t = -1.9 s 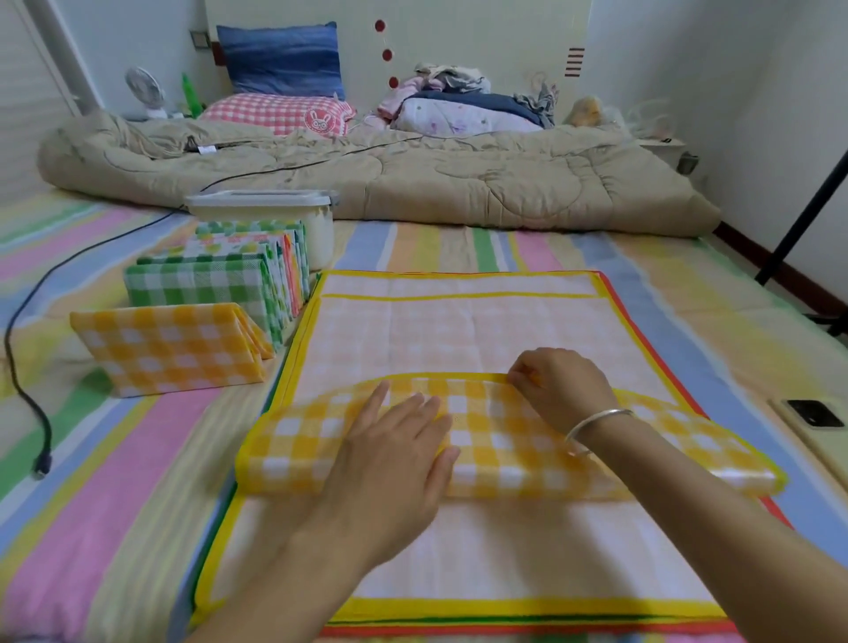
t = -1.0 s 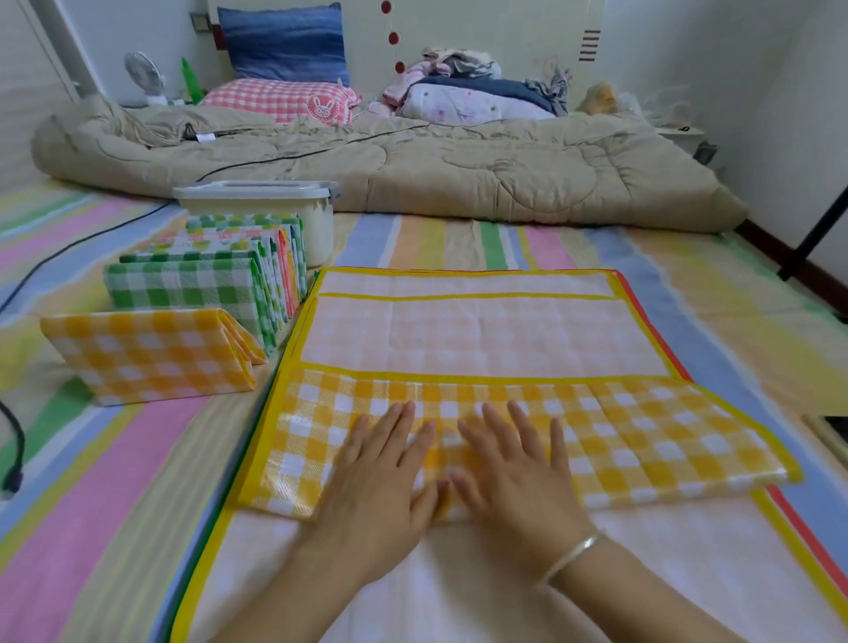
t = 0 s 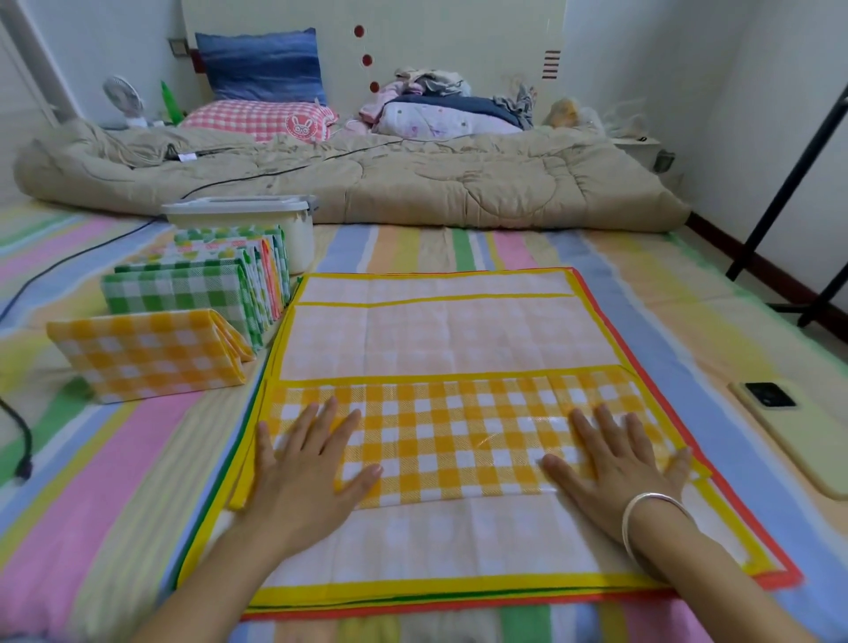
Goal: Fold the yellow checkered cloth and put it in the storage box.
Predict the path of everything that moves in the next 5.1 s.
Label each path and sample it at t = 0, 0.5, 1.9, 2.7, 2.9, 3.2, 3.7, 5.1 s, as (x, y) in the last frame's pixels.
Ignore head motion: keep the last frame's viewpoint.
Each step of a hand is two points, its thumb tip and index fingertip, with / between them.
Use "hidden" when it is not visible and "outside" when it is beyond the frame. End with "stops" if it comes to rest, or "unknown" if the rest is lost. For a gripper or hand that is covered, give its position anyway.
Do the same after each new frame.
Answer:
yellow checkered cloth: (450, 398) (461, 413) (443, 410) (452, 422) (471, 438) (459, 434) (460, 452) (464, 460)
left hand: (377, 465)/(357, 402) (389, 403)/(378, 384) (471, 449)/(455, 424) (467, 446)/(452, 420) (466, 433)/(459, 430) (460, 491)/(463, 477) (434, 528)/(431, 508) (359, 429)/(322, 389)
right hand: (544, 452)/(575, 404) (576, 407)/(582, 399) (470, 340)/(454, 305) (490, 320)/(489, 321) (499, 399)/(501, 397) (495, 474)/(496, 471) (496, 522)/(489, 515) (461, 432)/(468, 387)

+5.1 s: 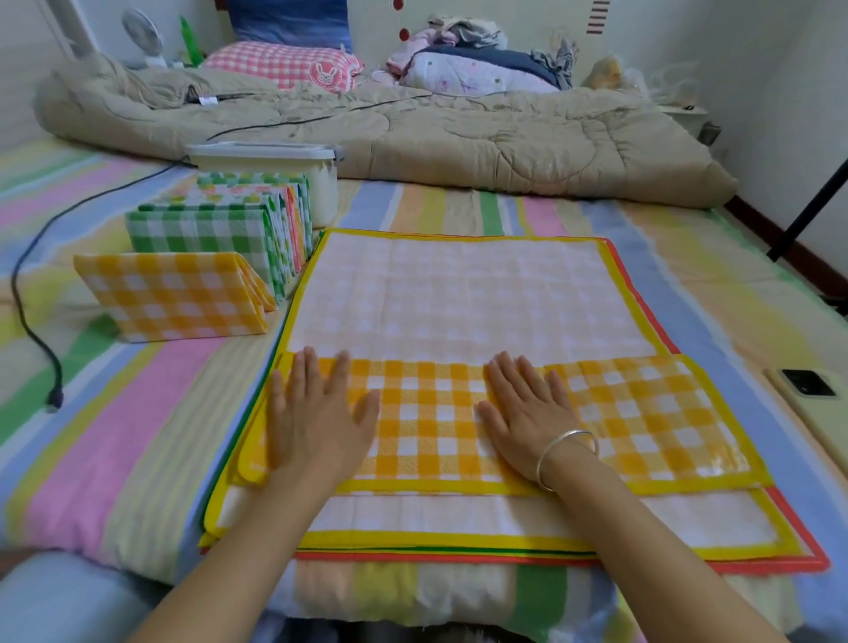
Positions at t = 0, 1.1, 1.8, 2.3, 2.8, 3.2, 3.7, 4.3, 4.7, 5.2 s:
yellow checkered cloth: (484, 424) (460, 426) (467, 429) (464, 429) (442, 418) (418, 418) (421, 420) (419, 425) (416, 423) (428, 426)
left hand: (380, 386)/(344, 344) (562, 437)/(585, 413) (608, 457)/(590, 381) (621, 471)/(596, 370) (548, 392)/(563, 375) (489, 395)/(503, 370) (511, 405)/(506, 371) (530, 457)/(509, 392) (532, 480)/(505, 401) (375, 366)/(399, 362)
right hand: (483, 397)/(492, 353) (596, 389)/(617, 361) (639, 362)/(658, 367) (687, 405)/(696, 418) (570, 360)/(593, 369) (495, 409)/(521, 418) (529, 391)/(525, 348) (526, 412)/(520, 357) (515, 383)/(521, 352) (435, 401)/(442, 347)

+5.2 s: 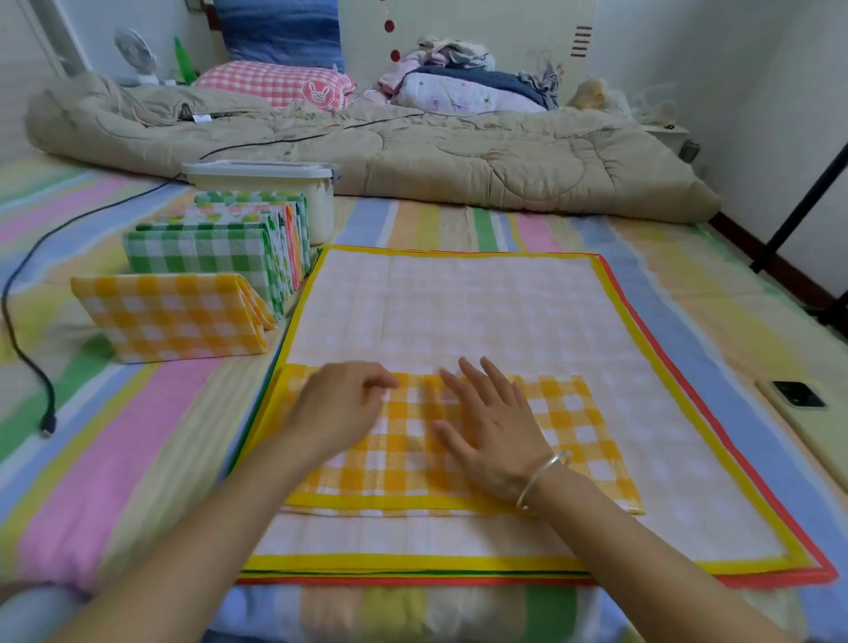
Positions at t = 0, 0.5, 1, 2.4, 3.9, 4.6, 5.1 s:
yellow checkered cloth: (431, 444) (433, 441) (433, 443) (492, 441) (499, 445) (491, 438) (450, 435)
left hand: (376, 384)/(400, 380) (346, 384)/(320, 357) (307, 421)/(273, 449) (505, 446)/(492, 378) (523, 506)/(502, 398) (506, 463)/(502, 390) (414, 351)/(437, 353)
right hand: (439, 419)/(442, 364) (380, 483)/(385, 383) (382, 495)/(384, 383) (481, 401)/(488, 395) (600, 442)/(594, 454) (517, 471)/(532, 439) (499, 503)/(476, 461)

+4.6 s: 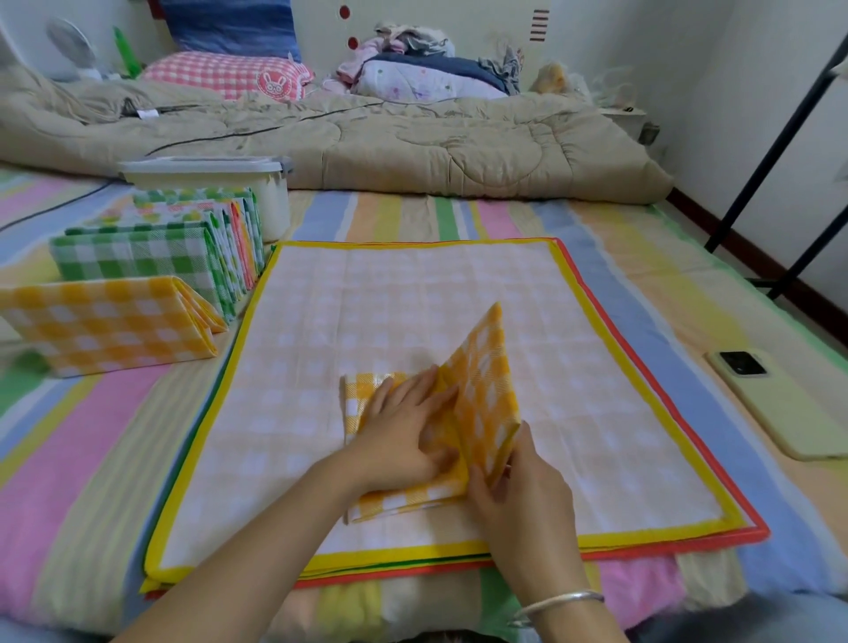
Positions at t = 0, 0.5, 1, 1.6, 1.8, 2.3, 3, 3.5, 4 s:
yellow checkered cloth: (448, 427) (406, 427) (400, 440) (398, 444) (399, 448) (403, 451) (309, 380) (98, 339) (153, 285)
left hand: (462, 450)/(460, 378) (368, 345)/(393, 345) (354, 382)/(352, 353) (409, 415)/(387, 359) (404, 423)/(379, 380) (402, 435)/(381, 381) (277, 365)/(232, 334) (76, 352)/outside (132, 289)/(73, 276)
right hand: (472, 458)/(486, 425) (455, 490)/(433, 451) (447, 490)/(435, 470) (449, 531)/(415, 471) (441, 441)/(419, 424) (420, 413)/(424, 386) (376, 383)/(346, 347) (168, 309)/(189, 296) (207, 257)/(222, 250)

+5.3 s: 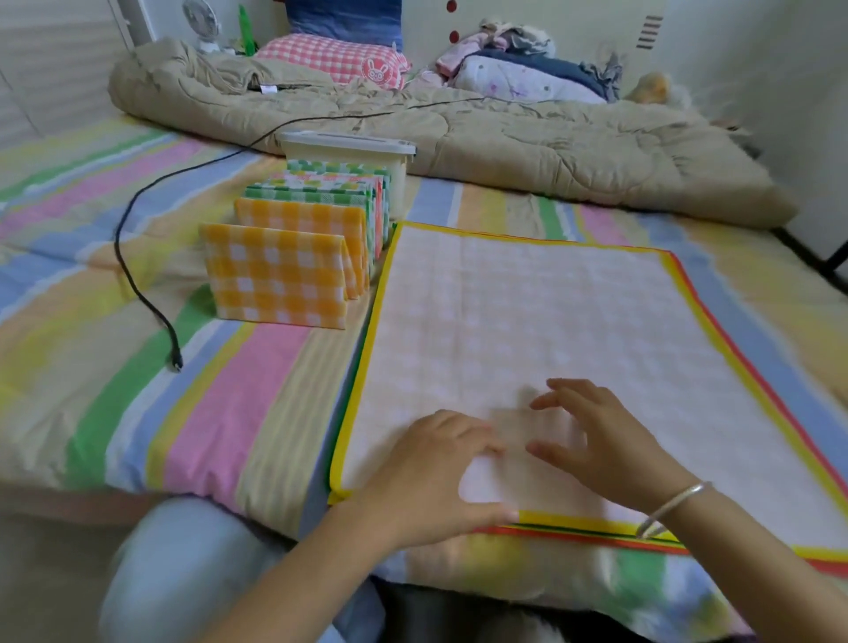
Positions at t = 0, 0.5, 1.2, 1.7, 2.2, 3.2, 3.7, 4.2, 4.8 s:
yellow checkered cloth: (550, 351) (550, 351) (544, 373) (534, 360) (531, 363) (518, 377) (513, 387) (486, 394) (519, 393)
left hand: (522, 506)/(508, 441) (519, 521)/(510, 456) (506, 337)/(483, 329) (513, 376)/(498, 348) (486, 410)/(468, 385) (490, 391)/(475, 380) (562, 406)/(562, 390) (555, 414)/(559, 393) (555, 409)/(560, 392)
right hand: (523, 449)/(529, 405) (597, 543)/(565, 453) (609, 352)/(635, 362) (554, 325)/(563, 328) (538, 340)/(553, 329) (664, 422)/(680, 383) (638, 354)/(646, 335) (542, 306)/(541, 261) (594, 265)/(592, 264)

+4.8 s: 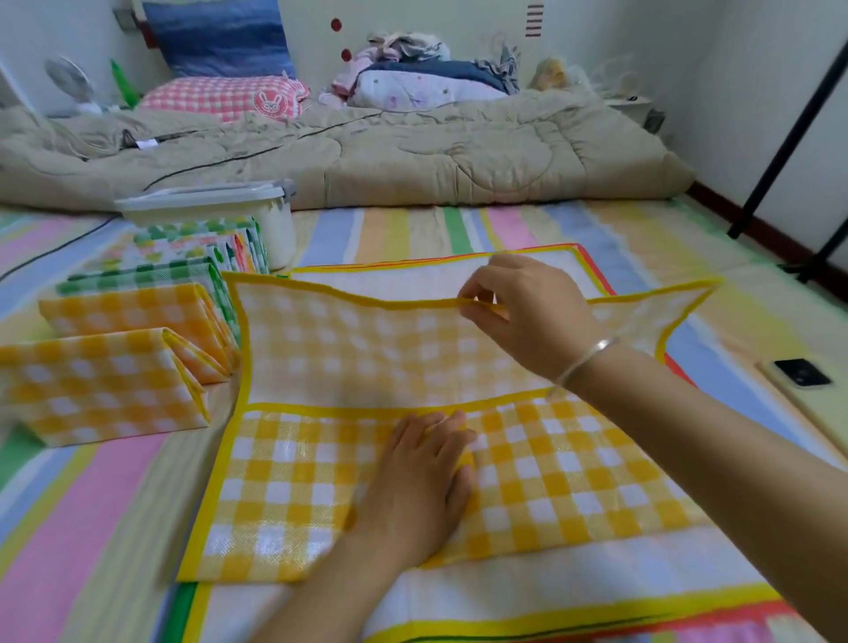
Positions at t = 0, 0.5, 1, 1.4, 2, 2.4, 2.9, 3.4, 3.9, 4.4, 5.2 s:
yellow checkered cloth: (450, 431) (463, 460) (469, 476) (473, 477) (457, 472) (459, 479) (440, 479) (446, 480) (444, 481) (407, 490) (392, 491)
left hand: (466, 464)/(473, 439) (461, 509)/(464, 498) (433, 567)/(429, 550) (498, 439)/(484, 385) (500, 457)/(478, 394) (351, 432)/(279, 399) (550, 471)/(562, 441) (615, 500)/(564, 419) (627, 521)/(568, 418) (561, 460)/(554, 428) (506, 489)/(495, 441)
right hand: (464, 299)/(465, 297) (510, 496)/(501, 487) (506, 552)/(511, 548) (505, 552)/(516, 554) (573, 418)/(597, 379) (596, 419)/(633, 380) (627, 396)/(620, 388) (632, 396)/(652, 387) (674, 415)/(678, 425) (547, 394)/(574, 413) (510, 429)/(504, 435)

